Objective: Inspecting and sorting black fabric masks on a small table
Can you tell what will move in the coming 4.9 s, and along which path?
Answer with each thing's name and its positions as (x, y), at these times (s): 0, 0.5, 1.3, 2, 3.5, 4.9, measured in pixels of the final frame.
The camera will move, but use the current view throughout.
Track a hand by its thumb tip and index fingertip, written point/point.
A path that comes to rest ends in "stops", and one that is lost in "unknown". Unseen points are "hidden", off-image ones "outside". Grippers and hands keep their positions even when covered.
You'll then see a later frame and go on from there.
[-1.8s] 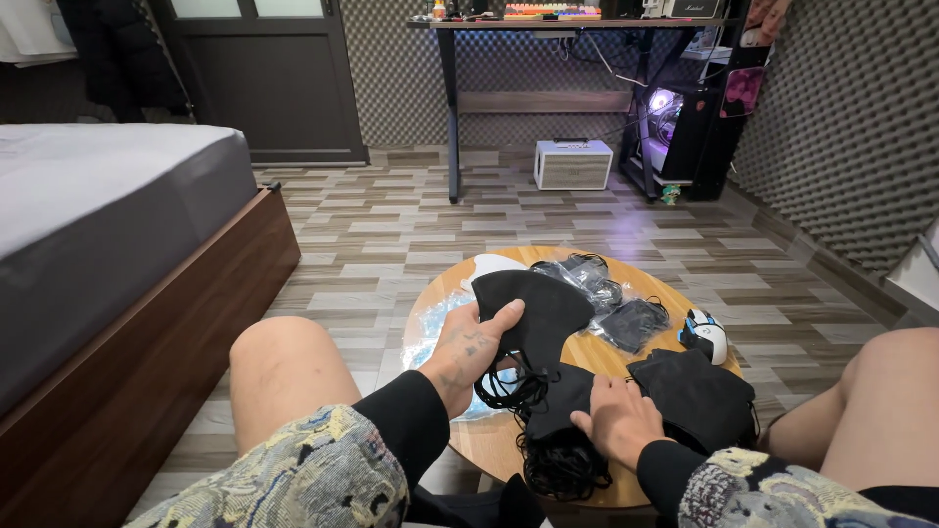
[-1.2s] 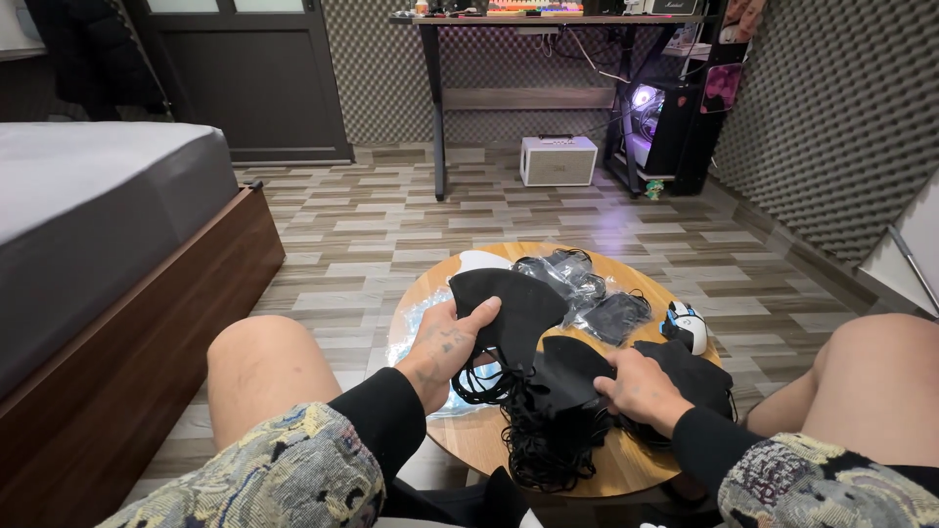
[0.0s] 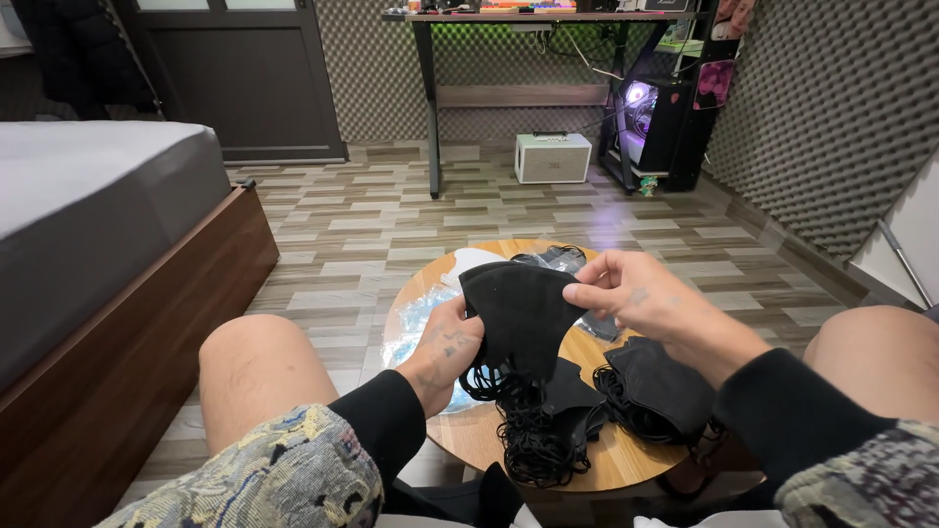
stack of black fabric masks: (499, 311) (517, 312) (538, 312) (532, 323) (507, 315) (511, 309)
black fabric mask: hidden hidden hidden hidden (553, 393) (536, 321)
left hand: (507, 302)/(506, 305) (503, 236)/(519, 278) (494, 249)/(511, 252) (529, 300)/(523, 314) (497, 301)/(494, 317) (521, 304)/(522, 311)
right hand: (569, 296)/(577, 290) (568, 300)/(583, 307) (574, 279)/(554, 282) (569, 269)/(551, 286) (557, 408)/(576, 379) (554, 291)/(561, 284)

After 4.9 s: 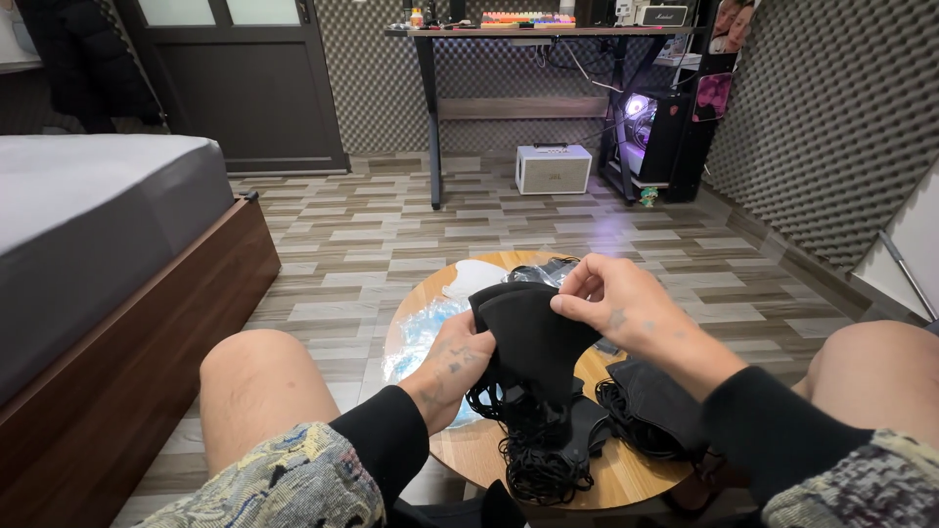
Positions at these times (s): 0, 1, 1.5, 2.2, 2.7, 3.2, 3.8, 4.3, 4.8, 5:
stack of black fabric masks: (514, 323) (552, 326) (544, 325) (492, 308) (495, 312) (499, 316) (489, 315) (482, 313) (515, 320) (533, 327)
black fabric mask: hidden hidden hidden (548, 399) (548, 399) (548, 399) (560, 388) (570, 384) (538, 326) (544, 324)
left hand: (524, 318)/(524, 325) (507, 260)/(509, 263) (493, 258)/(510, 266) (491, 294)/(481, 309) (488, 310)/(491, 312) (493, 313)/(494, 316) (489, 307)/(477, 318) (486, 299)/(468, 309) (537, 309)/(527, 308) (505, 268)/(531, 304)
right hand: (556, 304)/(563, 297) (581, 290)/(566, 292) (578, 288)/(560, 286) (585, 337)/(582, 342) (543, 436)/(542, 403) (560, 402)/(572, 381) (590, 369)/(591, 363) (588, 333)/(584, 343) (573, 299)/(584, 304) (572, 296)/(585, 306)

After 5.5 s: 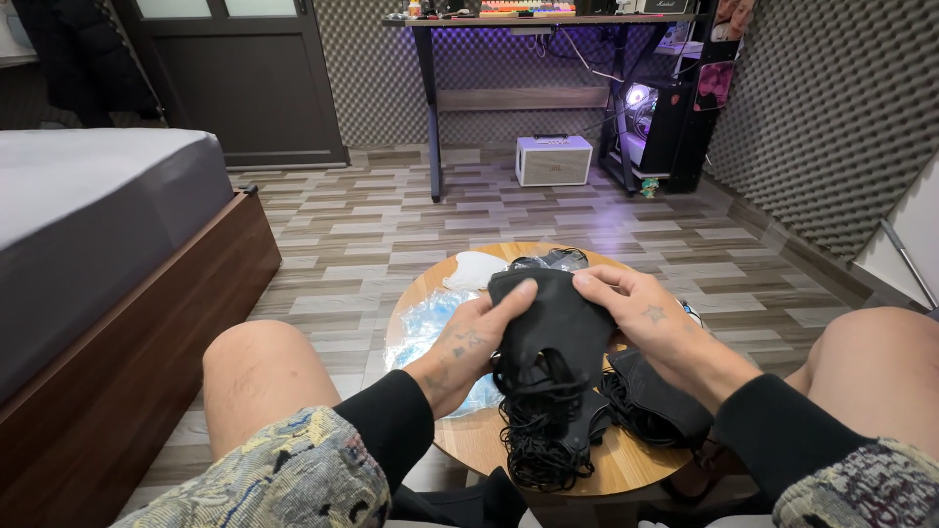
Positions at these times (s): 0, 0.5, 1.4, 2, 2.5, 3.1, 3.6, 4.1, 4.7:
stack of black fabric masks: (550, 323) (554, 323) (586, 343) (587, 362) (578, 365) (578, 363) (575, 368) (601, 330) (586, 328)
clear plastic bag: hidden hidden hidden (445, 349) (445, 349) (445, 349) (452, 351) (493, 304) (537, 238)
left hand: (545, 281)/(542, 301) (509, 259)/(527, 265) (487, 319)/(481, 329) (439, 387)/(413, 387) (435, 391)/(411, 392) (423, 387)/(403, 394) (428, 352)/(415, 344) (478, 271)/(492, 254) (503, 251)/(530, 212)
right hand: (578, 279)/(565, 287) (581, 286)/(566, 303) (601, 338)/(591, 347) (600, 355)/(598, 372) (598, 360)/(588, 373) (597, 360)/(597, 382) (599, 361)/(592, 379) (620, 323)/(592, 332) (606, 321)/(555, 328)

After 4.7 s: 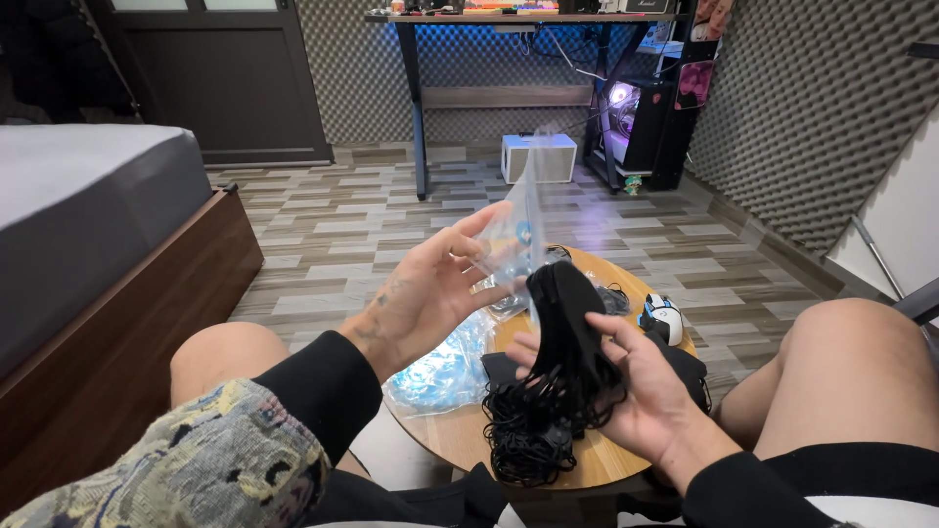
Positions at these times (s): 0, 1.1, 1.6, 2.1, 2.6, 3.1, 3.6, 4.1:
stack of black fabric masks: (568, 323) (565, 319) (579, 264) (556, 300) (535, 325) (534, 336) (538, 331) (523, 325)
clear plastic bag: (519, 235) (482, 303) (509, 313) (521, 343) (527, 340) (540, 345) (553, 334) (535, 323)
left hand: (483, 247)/(512, 208) (475, 290)/(469, 295) (491, 325)/(487, 323) (523, 329)/(514, 313) (528, 321)/(523, 305) (522, 287)/(474, 212) (542, 317)/(525, 308) (524, 304)/(507, 304)
right hand: (587, 316)/(538, 323) (566, 323)/(565, 318) (586, 265)/(574, 250) (559, 299)/(541, 294) (554, 320)/(544, 313) (558, 322)/(545, 321) (543, 321)/(547, 320) (559, 309)/(550, 327)

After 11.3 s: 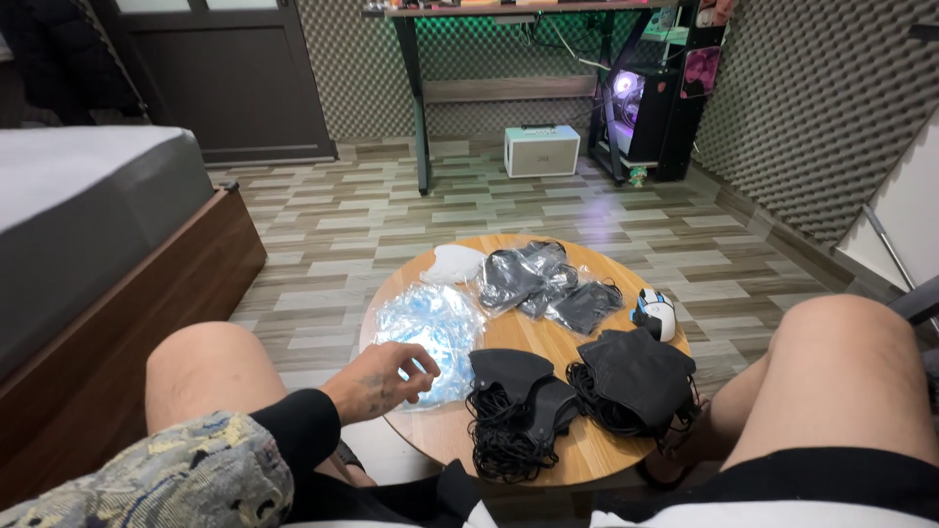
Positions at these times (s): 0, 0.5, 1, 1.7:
bundle of blue-printed plastic bags: hidden hidden (859, 219) (463, 263)
left hand: (431, 381)/(437, 379) (452, 362)/(455, 361) (665, 258)/(676, 256) (445, 281)/(434, 276)

